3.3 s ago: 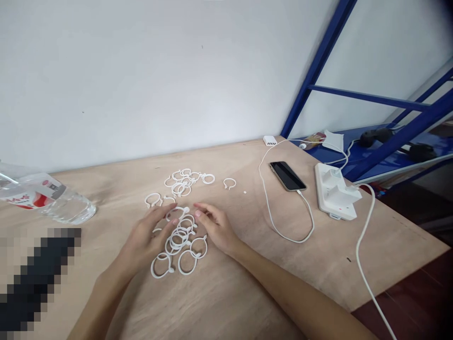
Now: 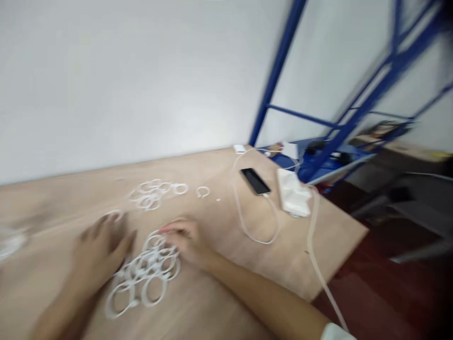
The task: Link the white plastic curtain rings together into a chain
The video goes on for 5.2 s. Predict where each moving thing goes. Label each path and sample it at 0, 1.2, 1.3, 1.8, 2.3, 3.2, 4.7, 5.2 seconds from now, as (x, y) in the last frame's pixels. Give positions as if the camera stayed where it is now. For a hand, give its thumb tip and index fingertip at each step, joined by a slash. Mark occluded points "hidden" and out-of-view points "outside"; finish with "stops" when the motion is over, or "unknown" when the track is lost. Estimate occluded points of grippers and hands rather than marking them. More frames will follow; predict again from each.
white plastic curtain ring: hidden hidden hidden hidden hidden (143, 211) (159, 210) (157, 220)
white plastic curtain ring: (115, 216) (161, 234) (159, 236) (159, 238) (161, 239) hidden hidden hidden
left hand: (132, 234)/(124, 219) (167, 240)/(166, 221) (167, 240)/(164, 220) (164, 240)/(169, 233) (164, 241)/(165, 232) (140, 218)/(145, 216) (158, 203)/(163, 203) (160, 215)/(166, 220)
right hand: (162, 237)/(156, 236) (161, 231)/(156, 234) (161, 232)/(153, 234) (162, 229)/(161, 237) (166, 229)/(167, 237) (160, 237)/(154, 234) (167, 222)/(163, 219) (168, 222)/(163, 228)

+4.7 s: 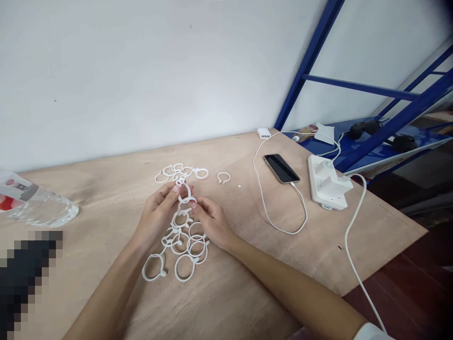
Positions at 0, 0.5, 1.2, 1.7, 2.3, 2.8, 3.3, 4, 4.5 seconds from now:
white plastic curtain ring: (187, 203) (189, 205) (190, 202) (193, 201) (201, 192) (209, 188) (209, 188) (194, 202) (191, 200)
white plastic curtain ring: (184, 192) (182, 201) (182, 211) (181, 214) (175, 201) (183, 207) (181, 210) hidden hidden
left hand: (184, 185)/(187, 185) (186, 197)/(190, 202) (185, 204)/(191, 203) (182, 205)/(185, 192) (179, 201)/(175, 190) (193, 211)/(187, 197) (191, 216)/(188, 202) (183, 200)/(184, 219) (188, 200)/(197, 208)
right hand: (191, 204)/(187, 201) (193, 204)/(187, 209) (194, 200)/(190, 205) (197, 197)/(196, 202) (205, 192)/(205, 189) (193, 202)/(189, 205) (195, 204)/(194, 210) (200, 211)/(189, 209) (198, 219)/(187, 221)

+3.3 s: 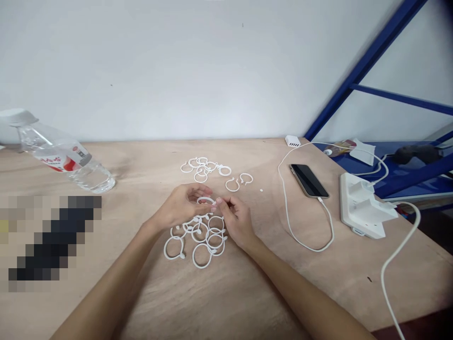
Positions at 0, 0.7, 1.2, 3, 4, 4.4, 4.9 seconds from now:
white plastic curtain ring: (246, 178) (246, 178) (246, 178) (247, 178) (217, 201) (217, 205) hidden
white plastic curtain ring: (233, 186) (222, 195) (221, 193) hidden hidden hidden hidden
left hand: (217, 209)/(214, 195) (212, 192)/(207, 210) (219, 192)/(224, 202) (207, 222)/(215, 212) (223, 208)/(222, 203) (221, 211)/(225, 208) (201, 186)/(204, 179)
right hand: (221, 198)/(218, 204) (225, 205)/(217, 201) (222, 213)/(215, 212) (241, 193)/(237, 188) (225, 196)/(225, 191) (224, 200)/(224, 203) (208, 219)/(199, 219)

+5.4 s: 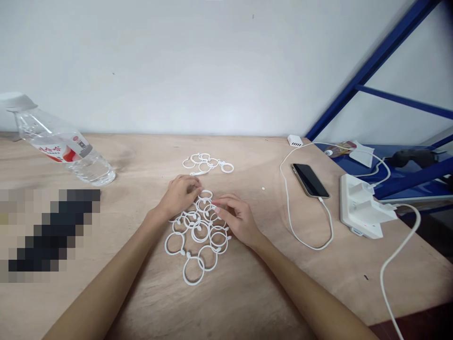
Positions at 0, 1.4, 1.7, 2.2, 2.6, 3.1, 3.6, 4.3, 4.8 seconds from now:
white plastic curtain ring: (197, 176) (197, 179) (232, 193) (234, 197) (230, 199) (214, 205) hidden hidden hidden
white plastic curtain ring: hidden hidden hidden hidden hidden (207, 167) (208, 181) (216, 202) (208, 205)
left hand: (203, 187)/(202, 192) (201, 185)/(197, 180) (228, 200)/(231, 204) (231, 202)/(227, 200) (225, 203)/(224, 201) (211, 214)/(217, 212) (210, 180)/(213, 174) (213, 210)/(219, 203) (214, 210)/(213, 190)
right hand: (215, 208)/(210, 204) (221, 202)/(217, 196) (237, 187)/(230, 185) (234, 190)/(232, 191) (232, 191)/(230, 197) (218, 205)/(216, 208) (221, 200)/(217, 202) (223, 196)/(217, 197) (220, 200)/(217, 202)

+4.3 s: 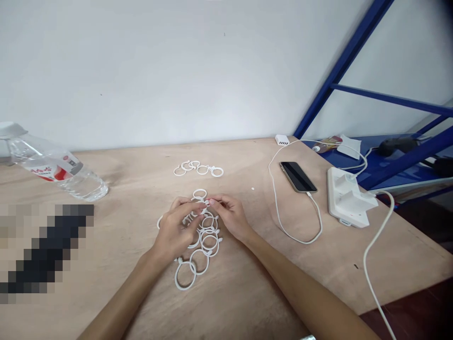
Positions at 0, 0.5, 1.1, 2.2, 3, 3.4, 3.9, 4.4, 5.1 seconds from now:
white plastic curtain ring: (180, 172) (180, 172) (180, 172) (180, 172) (180, 172) (180, 172) (180, 172) (180, 183) (175, 199)
white plastic curtain ring: (202, 170) (202, 170) (202, 170) hidden (206, 202) (206, 205) (208, 203) hidden hidden
left hand: (201, 213)/(207, 206) (202, 214)/(201, 195) (204, 216)/(207, 206) unknown
right hand: (210, 200)/(206, 201) (207, 203)/(205, 206) (206, 205)/(205, 208) (205, 210)/(204, 215) (213, 196)/(208, 199) (213, 197)/(213, 206) (215, 195)/(211, 202) (208, 201)/(203, 206) (209, 200)/(205, 204)

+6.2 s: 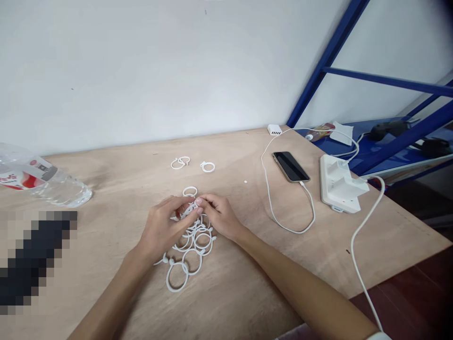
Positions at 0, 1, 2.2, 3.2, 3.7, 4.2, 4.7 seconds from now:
white plastic curtain ring: (208, 167) (208, 167) (208, 167) (208, 167) (208, 167) (206, 169) (203, 198)
left hand: (199, 209)/(195, 202) (201, 213)/(199, 202) (200, 219)/(194, 206) (194, 213)/(198, 208) (209, 172)/(207, 167) (206, 172)/(206, 176) (194, 211)/(203, 208)
right hand: (197, 199)/(191, 207) (200, 198)/(197, 206) (200, 202)/(193, 203) (199, 198)/(199, 206) (199, 198)/(194, 201) (201, 197)/(197, 199) (210, 188)/(199, 187)

